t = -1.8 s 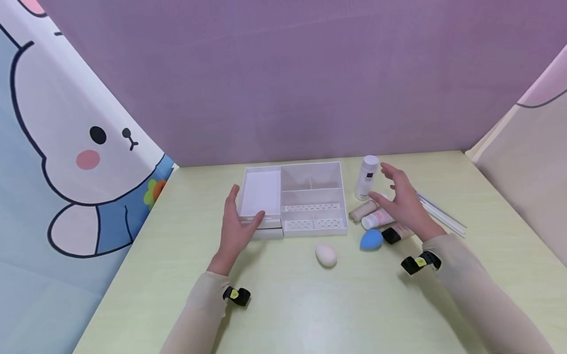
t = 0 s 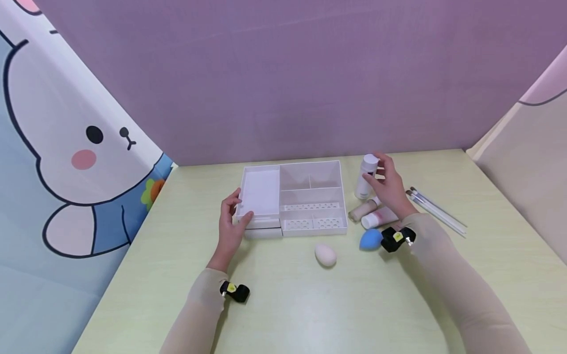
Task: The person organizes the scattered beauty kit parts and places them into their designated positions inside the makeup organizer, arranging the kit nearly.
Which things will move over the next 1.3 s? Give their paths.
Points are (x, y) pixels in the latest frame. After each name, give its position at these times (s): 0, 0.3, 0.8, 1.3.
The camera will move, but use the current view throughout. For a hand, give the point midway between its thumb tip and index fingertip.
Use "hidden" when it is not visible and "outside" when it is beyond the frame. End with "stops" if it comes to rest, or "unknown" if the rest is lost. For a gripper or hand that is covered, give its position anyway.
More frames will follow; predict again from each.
white cylindrical bottle with black label: (366, 177) (365, 177) (362, 173) (357, 163)
right hand: (369, 164) (369, 164) (365, 159) (359, 149)

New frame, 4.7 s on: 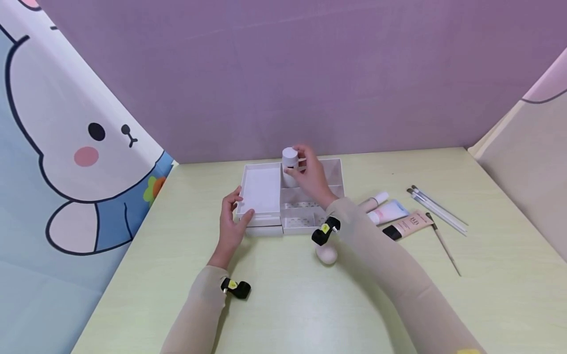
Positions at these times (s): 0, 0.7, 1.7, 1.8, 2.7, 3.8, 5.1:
right hand: (287, 158) (286, 168) (286, 169) (287, 169) (302, 154) (355, 154) (374, 187)

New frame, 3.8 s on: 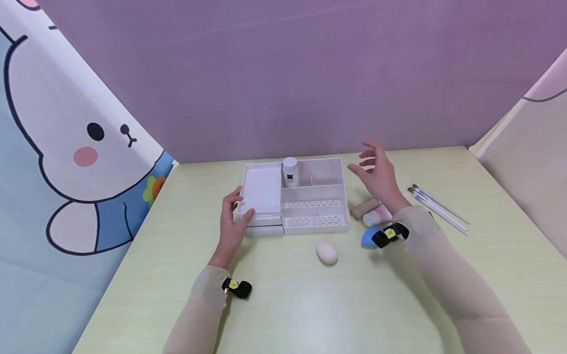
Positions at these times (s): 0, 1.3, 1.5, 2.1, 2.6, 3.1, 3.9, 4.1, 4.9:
beige foundation bottle with white cap: (367, 206) (367, 206) (366, 204) (361, 204) (360, 206) (359, 204) (360, 196) (358, 193) (350, 186)
right hand: (355, 153) (375, 186) (371, 190) (361, 192) (359, 193) (358, 190) (359, 181) (358, 179) (350, 170)

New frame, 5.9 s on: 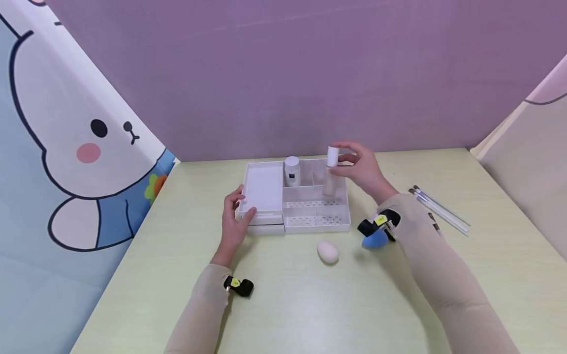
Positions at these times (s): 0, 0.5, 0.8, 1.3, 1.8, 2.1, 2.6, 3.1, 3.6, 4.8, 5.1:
beige foundation bottle with white cap: (330, 171) (318, 165) (314, 164) (308, 165) (308, 172) stops
right hand: (329, 158) (318, 155) (313, 154) (306, 156) (305, 167) (303, 171) (302, 177) (302, 176) (305, 172) (346, 164) (359, 166)

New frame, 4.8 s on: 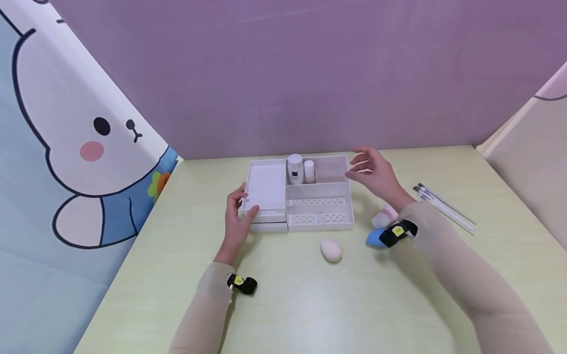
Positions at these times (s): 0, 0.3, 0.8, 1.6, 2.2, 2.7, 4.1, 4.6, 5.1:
white, pink and blue squeeze tube: (385, 216) (385, 216) (385, 216) (389, 210) (387, 211) (384, 211) (376, 193) (368, 183) (362, 175)
right hand: (349, 162) (362, 164) (385, 174) (401, 193) (393, 198) (384, 201) (377, 180) (373, 170) (368, 162)

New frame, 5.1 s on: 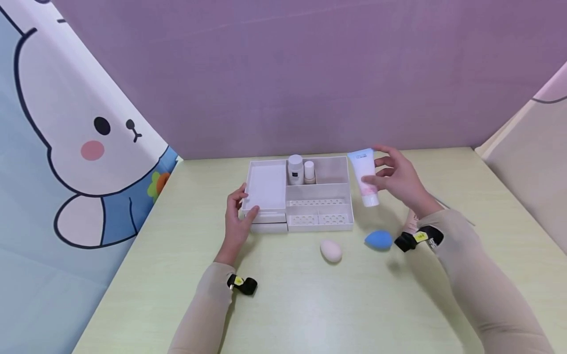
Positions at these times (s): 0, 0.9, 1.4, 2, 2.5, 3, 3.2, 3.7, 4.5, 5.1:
white, pink and blue squeeze tube: (366, 176) (345, 164) (336, 161) (329, 159) (326, 163) (323, 168) (322, 169) (323, 172) stops
right hand: (368, 163) (351, 151) (341, 149) (333, 150) (329, 154) (327, 159) (325, 160) (327, 162) (331, 164) (334, 160)

